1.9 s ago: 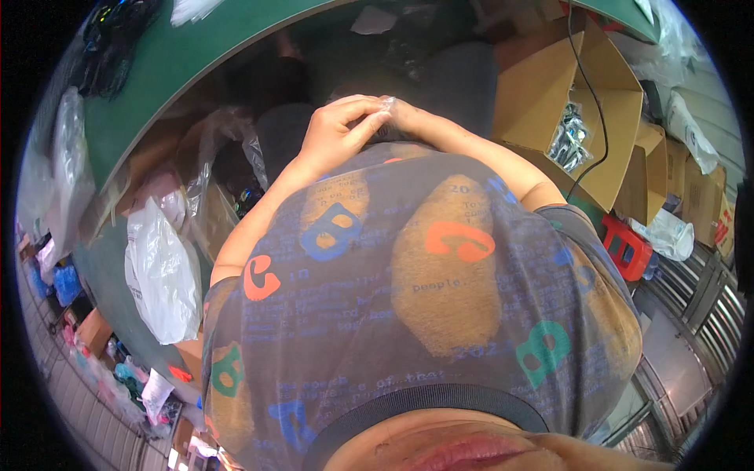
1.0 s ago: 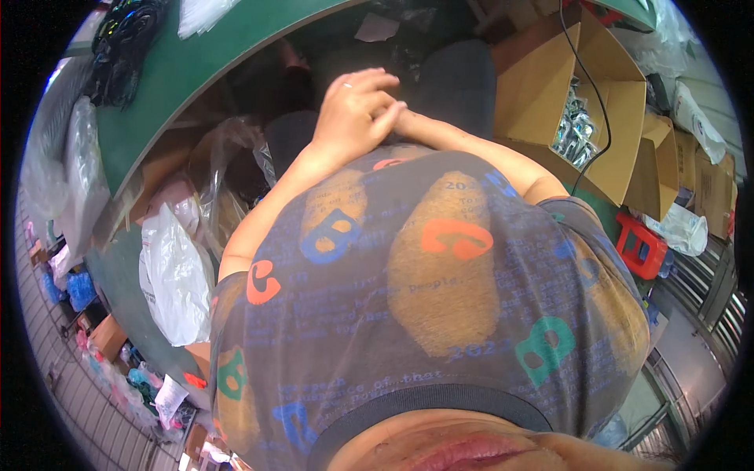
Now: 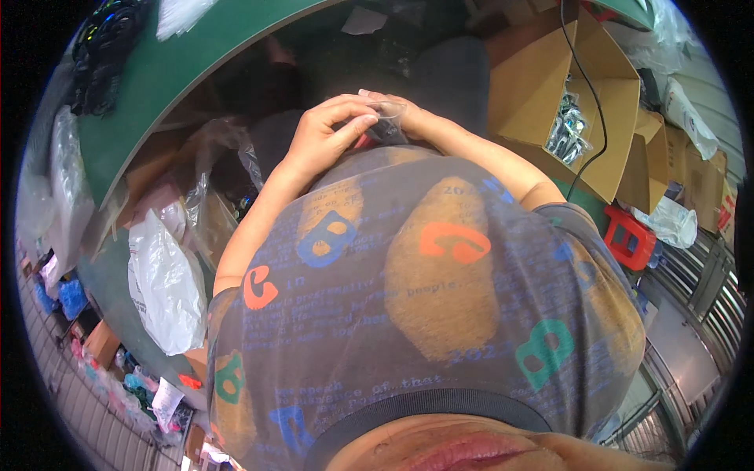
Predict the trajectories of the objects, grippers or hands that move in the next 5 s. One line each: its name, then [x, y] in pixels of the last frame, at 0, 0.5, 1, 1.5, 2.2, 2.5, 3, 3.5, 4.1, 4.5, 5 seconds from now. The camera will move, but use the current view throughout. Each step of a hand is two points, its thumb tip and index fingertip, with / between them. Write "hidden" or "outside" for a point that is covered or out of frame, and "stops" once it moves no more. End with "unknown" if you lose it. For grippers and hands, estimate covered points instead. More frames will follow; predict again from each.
clear plastic bag with dark goggles inside: [384, 122] [393, 117] [391, 110] [395, 109] [394, 108] [395, 110] [394, 113] stops
left hand: [371, 124]/[374, 117] [376, 95]/[378, 92] [385, 102]/[364, 68] [388, 100]/[364, 66] stops
right hand: [364, 89]/[352, 112] [411, 88]/[402, 90] [411, 81]/[407, 83] [420, 86]/[416, 81] [413, 85]/[412, 82] [410, 84]/[408, 82] [399, 89]/[395, 84] [409, 88]/[407, 81] [401, 87]/[397, 81] [391, 88]/[389, 83] [392, 86]/[388, 84]

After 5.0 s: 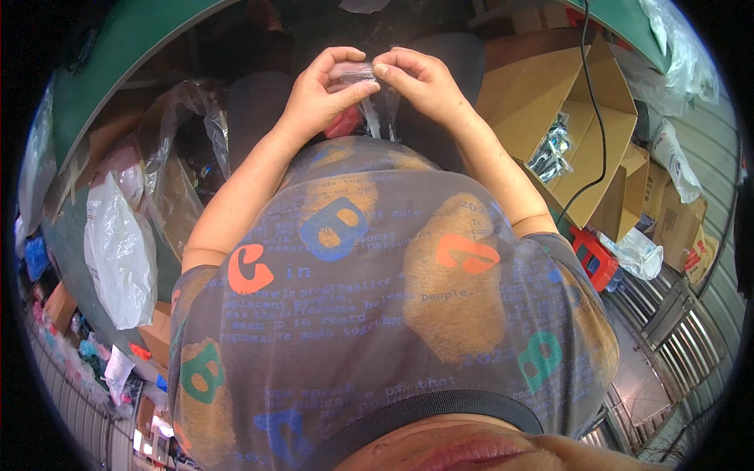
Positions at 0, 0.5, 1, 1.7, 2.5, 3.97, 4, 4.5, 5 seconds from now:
clear plastic bag with dark goggles inside: [375, 106] [377, 106] [379, 107] [380, 99] [375, 114] [651, 117] [660, 128] hidden hidden
left hand: [372, 83]/[364, 59] [375, 88]/[360, 48] [380, 88]/[363, 40] [389, 93]/[366, 36] [385, 90]/[358, 27] [112, 97]/[118, 91] [92, 103]/[97, 97] unknown
right hand: [378, 71]/[374, 68] [374, 75]/[373, 72] [376, 74]/[374, 71] [370, 35]/[376, 37] [351, 66]/[367, 61] [691, 167]/[686, 159] [702, 180]/[698, 172] [673, 84]/[672, 79] outside

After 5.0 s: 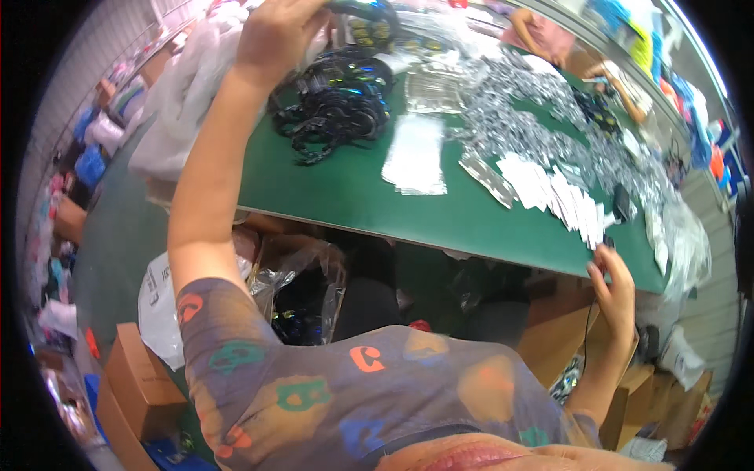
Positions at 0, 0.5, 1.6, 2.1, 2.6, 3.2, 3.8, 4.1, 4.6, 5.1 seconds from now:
black swim goggles with mirrored lenses: [360, 14] [433, 229] [417, 226] [432, 227] [424, 277] [438, 270] [430, 277] [435, 277] [447, 294] [447, 296]
small clear accessory packet: hidden hidden hidden hidden hidden [506, 130] [523, 175] [437, 287] [445, 305] [443, 308]
left hand: [325, 13]/outside [423, 245]/[423, 247] [421, 222]/[431, 221] [434, 226]/[440, 218] [415, 276]/[423, 273] [430, 281]/[434, 277] [433, 277]/[439, 273] [431, 274]/[444, 274] [442, 291]/[454, 292] [447, 301]/[453, 296]
right hand: [593, 271]/[598, 252] [487, 249]/[480, 235] [505, 186]/[508, 182] [446, 240]/[444, 214] [483, 278]/[467, 309] [506, 140]/[511, 130] [533, 173]/[525, 173] [445, 315]/[448, 312] [541, 219]/[543, 211] [564, 218]/[567, 213]

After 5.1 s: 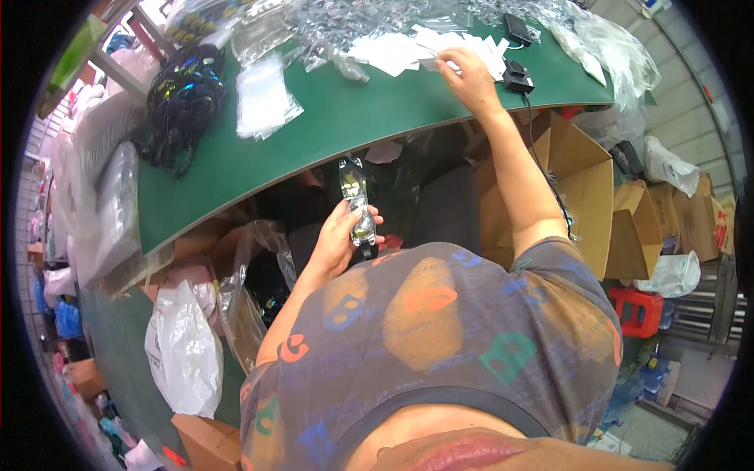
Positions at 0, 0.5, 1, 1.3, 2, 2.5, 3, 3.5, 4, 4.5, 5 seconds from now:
black swim goggles with mirrored lenses: [358, 205] [358, 196] [359, 204] [365, 226] [350, 204] [304, 189] [329, 182] [331, 187] [359, 196] [355, 201] [357, 214]
white paper insert: [445, 61] [364, 200] [356, 129] [345, 187] [349, 202] [295, 184] [312, 193] [330, 193] [359, 207] [357, 211] [362, 222]
left hand: [360, 210]/[366, 202] [356, 203]/[370, 192] [356, 204]/[370, 201] [341, 199]/[365, 193] [351, 209]/[361, 194] [299, 191]/[305, 177] [315, 202]/[334, 185] [330, 201]/[331, 185] [363, 214]/[363, 194] [345, 213]/[360, 207] [362, 245]/[350, 206]
right hand: [438, 64]/[440, 59] [373, 168]/[370, 170] [380, 116]/[378, 106] [366, 223]/[365, 214] [393, 168]/[388, 157] [406, 204]/[401, 207] [362, 167]/[327, 194] [368, 140]/[354, 131] [353, 144]/[348, 132] [366, 150]/[358, 140] [368, 165]/[365, 152]

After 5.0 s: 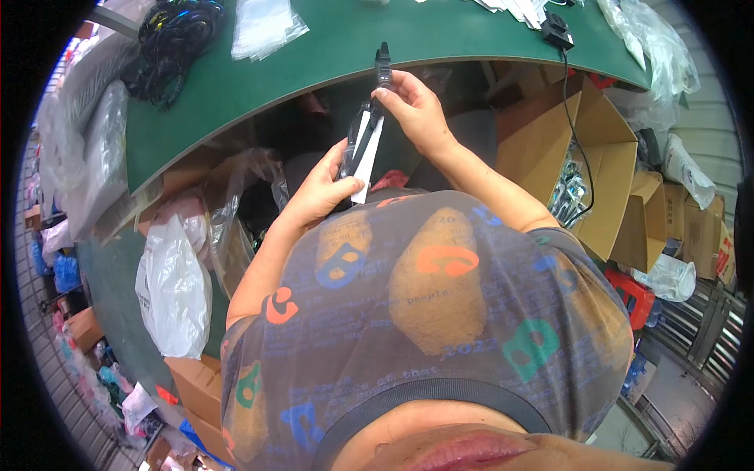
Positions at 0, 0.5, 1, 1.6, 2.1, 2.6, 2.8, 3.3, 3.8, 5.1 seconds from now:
black swim goggles with mirrored lenses: [360, 146] [349, 172] [347, 187] [346, 175] [341, 185] [343, 146] [340, 134] [387, 128] [379, 122] [376, 122]
white paper insert: [365, 155] [353, 179] [345, 193] [344, 187] [342, 183] [335, 126] hidden hidden hidden hidden
clear plastic bag: hidden hidden hidden hidden hidden hidden hidden [262, 22] [284, 40] [352, 152]
left hand: [362, 181]/[354, 137] [344, 185]/[367, 169] [348, 174]/[364, 174] [351, 169]/[364, 166] [345, 162]/[364, 172] [352, 168]/[343, 130] [353, 136]/[357, 124] [253, 30]/[248, 23] [290, 73]/[285, 61] [342, 165]/[344, 159]
right hand: [379, 93]/[376, 79] [385, 150]/[368, 141] [388, 167]/[362, 161] [381, 163]/[362, 138] [371, 176]/[340, 150] [354, 175]/[345, 145] [347, 166]/[339, 152] [383, 150]/[387, 148] [377, 142]/[382, 140] [368, 135]/[370, 140]

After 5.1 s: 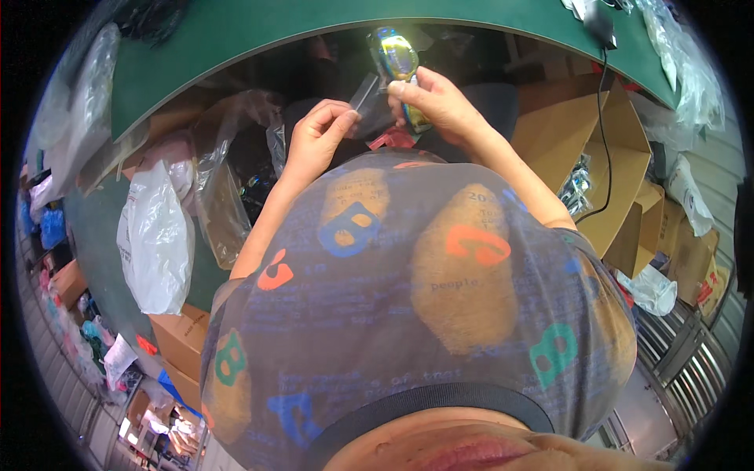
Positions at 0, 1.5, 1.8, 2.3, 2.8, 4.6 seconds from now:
black swim goggles with mirrored lenses: [401, 75] [381, 85] [378, 89] [383, 96] [386, 90] [383, 116]
clear plastic bag: [366, 104] [364, 110] [366, 119] [373, 127] [354, 111] [370, 112]
left hand: [352, 117]/[355, 111] [369, 124]/[363, 120] [373, 130]/[370, 125] [377, 139]/[371, 135] [342, 110]/[340, 109] [354, 104]/[352, 100]
right hand: [389, 89]/[390, 93] [376, 117]/[373, 101] [377, 121]/[374, 99] [386, 133]/[375, 113] [390, 116]/[391, 93] [402, 138]/[405, 117]

